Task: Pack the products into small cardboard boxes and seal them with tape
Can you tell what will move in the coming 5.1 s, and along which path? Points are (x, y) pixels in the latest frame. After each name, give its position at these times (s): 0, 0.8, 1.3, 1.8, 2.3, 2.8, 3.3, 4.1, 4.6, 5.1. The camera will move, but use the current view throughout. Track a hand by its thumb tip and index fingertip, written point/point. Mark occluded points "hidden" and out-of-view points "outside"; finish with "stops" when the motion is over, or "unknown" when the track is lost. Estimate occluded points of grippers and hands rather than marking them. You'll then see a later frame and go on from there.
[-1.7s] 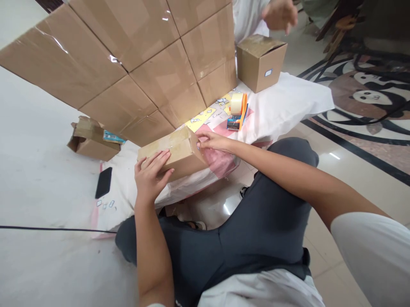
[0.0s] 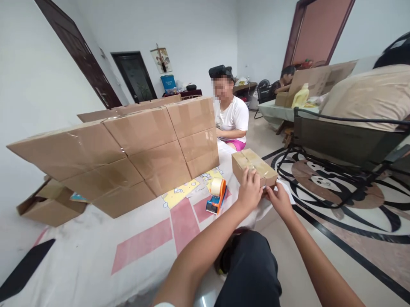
small taped cardboard box: (254, 168) (236, 153) stops
narrow cardboard box: (53, 205) (53, 205) (53, 205) (27, 207) (32, 239) (116, 228) (139, 221) (96, 258) (108, 248) (112, 245)
blue product packet: (78, 198) (78, 198) (78, 198) (78, 198) (78, 198) (78, 198) (86, 204) (111, 221) (126, 243) (118, 239)
left hand: (262, 185)/(263, 176) (205, 183)/(207, 185) (99, 260)/(101, 263) (117, 257)/(112, 257) outside (57, 200)/(60, 202) unknown
right hand: (264, 185)/(268, 183) (260, 182)/(263, 188) (56, 238)/(52, 235) (11, 214)/(20, 207) (83, 218)/(62, 222) (151, 227)/(137, 225) (171, 219)/(160, 214) (153, 234)/(145, 234) (163, 223)/(152, 225) (146, 229)/(146, 197)

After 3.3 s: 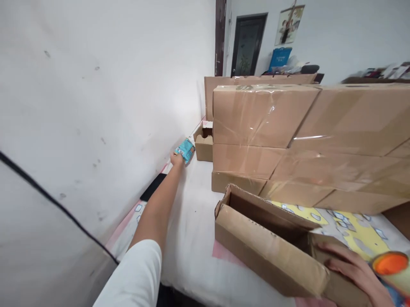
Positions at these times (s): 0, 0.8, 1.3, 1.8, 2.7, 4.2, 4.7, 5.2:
narrow cardboard box: (275, 247) (247, 267) (266, 272) (262, 267) (256, 263) (267, 280) stops
blue product packet: (204, 165) (274, 243) (282, 289) (279, 278) hidden hidden hidden hidden
orange and blue tape dispenser: (392, 275) (392, 275) (392, 275) (392, 275) (392, 275) outside outside outside
right hand: (326, 287)/(323, 273) outside outside/(338, 305) (307, 286)/(324, 242) outside unknown

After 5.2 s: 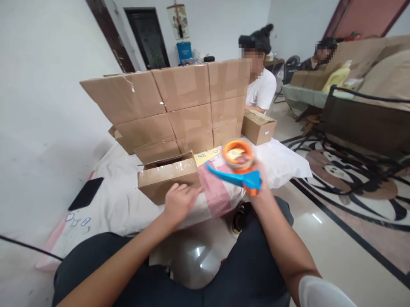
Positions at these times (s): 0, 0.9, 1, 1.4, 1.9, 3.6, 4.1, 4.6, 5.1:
narrow cardboard box: (168, 178) (168, 178) (168, 178) (170, 180) (169, 181) (171, 175) (165, 178) (167, 177) (159, 176)
left hand: (204, 194)/(202, 200) (184, 193)/(188, 193) (188, 194)/(188, 198) (175, 182)/(163, 157) (169, 188)/(164, 162) (165, 187)/(171, 177) (155, 191)/(162, 178) (155, 190)/(163, 176) (181, 195)/(173, 181)

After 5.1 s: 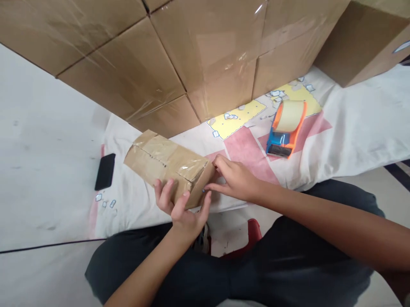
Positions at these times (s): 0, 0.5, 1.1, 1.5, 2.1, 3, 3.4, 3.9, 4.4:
left hand: (208, 193)/(191, 192) (199, 190)/(187, 193) (197, 190)/(187, 195) (198, 190)/(187, 195) (197, 187)/(189, 193) (194, 185)/(190, 190) (194, 183)/(191, 189) (191, 188)/(191, 189) (206, 201)/(189, 190)
right hand: (204, 187)/(212, 171) (206, 182)/(212, 169) (205, 184)/(210, 172) (204, 186)/(210, 171) (204, 191)/(209, 170) (206, 190)/(210, 169) (208, 190)/(211, 170) (210, 189)/(207, 166) (197, 206)/(210, 152)

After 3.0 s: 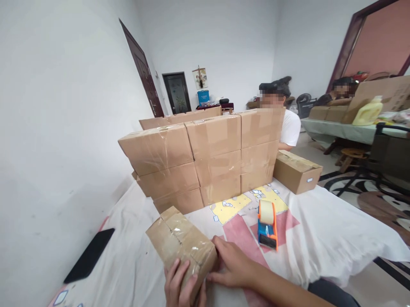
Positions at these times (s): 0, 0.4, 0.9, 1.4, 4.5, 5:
narrow cardboard box: (181, 247) (182, 245) (183, 246) (180, 250) (313, 183) (313, 183)
cardboard box with notched flaps: hidden hidden hidden hidden (186, 223) (200, 224)
left hand: (196, 274)/(194, 277) (196, 273)/(194, 278) (193, 278)/(195, 277) (208, 297)/(197, 273) unknown
right hand: (207, 283)/(211, 255) (208, 284)/(212, 256) (211, 282)/(209, 251) outside/(212, 235) (232, 226)/(220, 225) (245, 236)/(235, 233)

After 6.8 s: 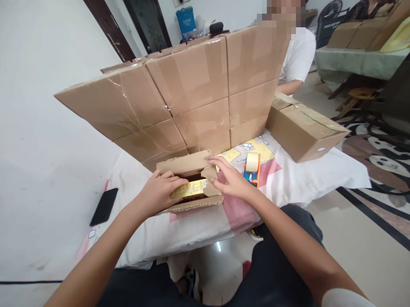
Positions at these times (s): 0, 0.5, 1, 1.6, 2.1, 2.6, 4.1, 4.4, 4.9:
orange and blue tape dispenser: (252, 168) (252, 168) (252, 168) (252, 168) (252, 168) (252, 168) (242, 175) stops
cardboard box with notched flaps: (190, 183) (188, 184) (188, 183) (188, 189) (189, 189) (189, 193) stops
left hand: (182, 194)/(187, 185) (180, 194)/(188, 186) (145, 194)/(161, 185) (161, 197)/(153, 180) (175, 205)/(171, 189) stops
right hand: (212, 180)/(207, 164) (213, 179)/(207, 161) (212, 179)/(208, 160) (214, 170)/(208, 166) (211, 173)/(209, 175) (221, 175)/(213, 170) (242, 165)/(241, 167) (241, 165)/(241, 168) (241, 165)/(243, 172)

